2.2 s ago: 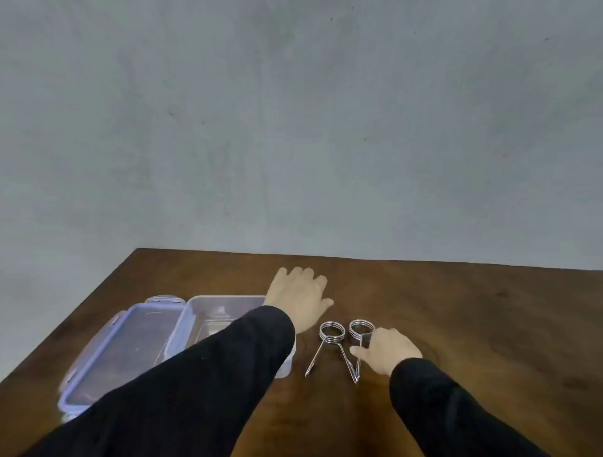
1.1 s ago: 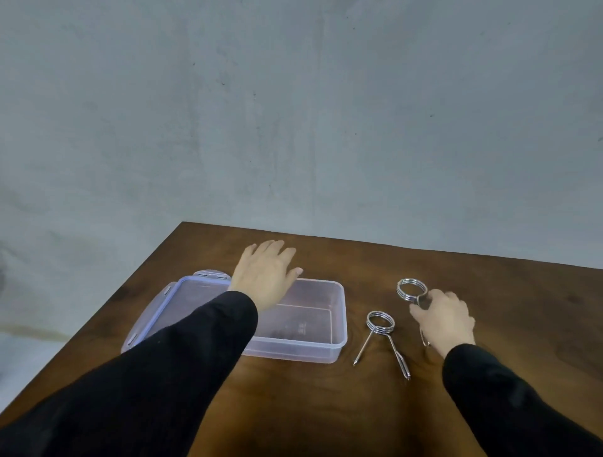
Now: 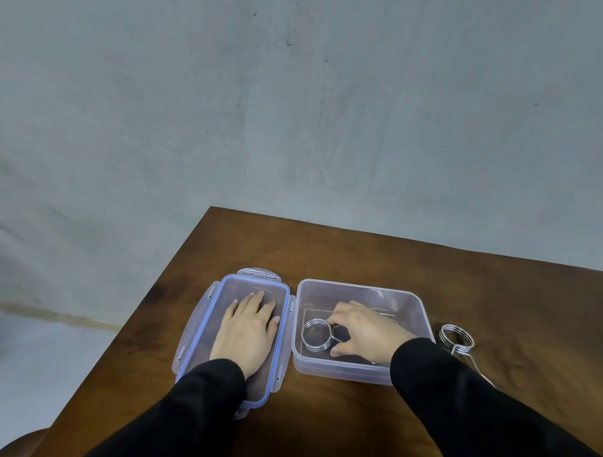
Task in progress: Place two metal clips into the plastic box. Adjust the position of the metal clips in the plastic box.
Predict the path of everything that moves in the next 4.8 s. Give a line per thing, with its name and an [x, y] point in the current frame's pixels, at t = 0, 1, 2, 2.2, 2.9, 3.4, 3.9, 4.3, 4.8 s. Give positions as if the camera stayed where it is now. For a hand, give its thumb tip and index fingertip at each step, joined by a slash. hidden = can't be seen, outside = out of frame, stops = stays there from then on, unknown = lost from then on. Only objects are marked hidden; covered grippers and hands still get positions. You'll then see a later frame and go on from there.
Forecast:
metal spring clip: [462, 350] [458, 350] [480, 327] [455, 278] [328, 327] stops
right hand: [328, 349]/[326, 328] [442, 354]/[482, 361] [467, 349]/[490, 335] [447, 303]/[464, 277] [343, 349]/[326, 313] [339, 348]/[322, 317] [342, 345]/[325, 311] [342, 343]/[327, 312] [339, 347]/[327, 309]

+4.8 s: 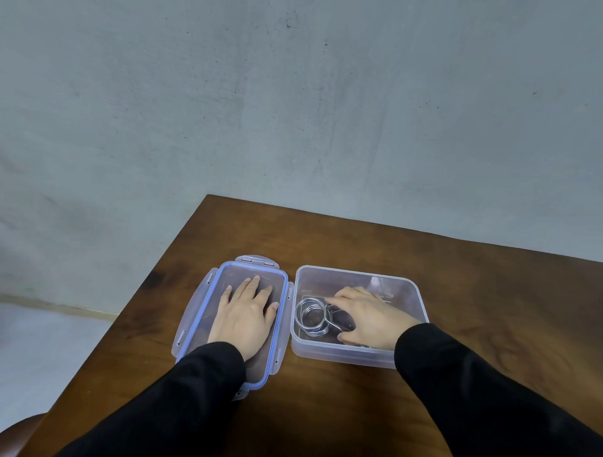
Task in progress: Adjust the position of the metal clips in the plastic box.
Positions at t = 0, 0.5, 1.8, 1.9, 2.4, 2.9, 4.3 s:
metal spring clip: [324, 314] [336, 314] [324, 315] stops
right hand: [336, 332]/[324, 295] [343, 323]/[334, 300] [315, 324]/[322, 305] [314, 324]/[320, 304] [315, 325]/[320, 297] [318, 321]/[320, 294] [309, 329]/[313, 298]

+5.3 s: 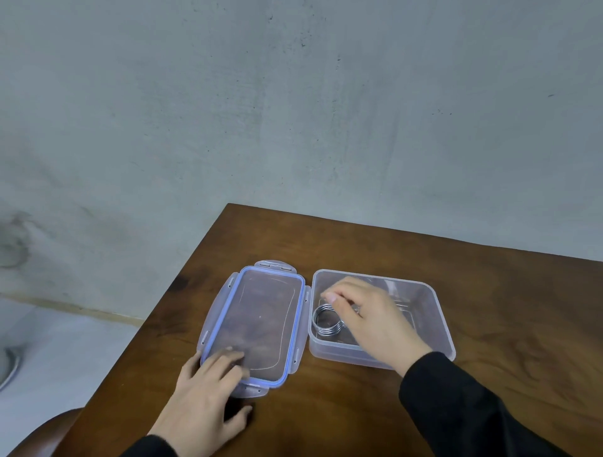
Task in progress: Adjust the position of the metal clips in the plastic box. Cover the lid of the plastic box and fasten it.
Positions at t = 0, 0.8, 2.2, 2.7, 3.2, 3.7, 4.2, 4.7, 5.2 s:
clear plastic lid with blue rim: [256, 324] [250, 243] [377, 315] stops
left hand: [248, 421]/[247, 394] [164, 226]/[176, 223] [311, 285]/[311, 306] [321, 304]/[305, 280] [318, 305]/[316, 289] [360, 356]/[352, 311] [357, 354]/[349, 313] [347, 355]/[346, 307] [334, 333]/[333, 288]
right hand: [331, 295]/[321, 298] [423, 242]/[405, 230] [449, 315]/[443, 333] [445, 323]/[450, 306] [444, 322]/[430, 307] [406, 288]/[401, 266] [396, 283]/[387, 271] [414, 370]/[401, 324] [425, 362]/[409, 319]

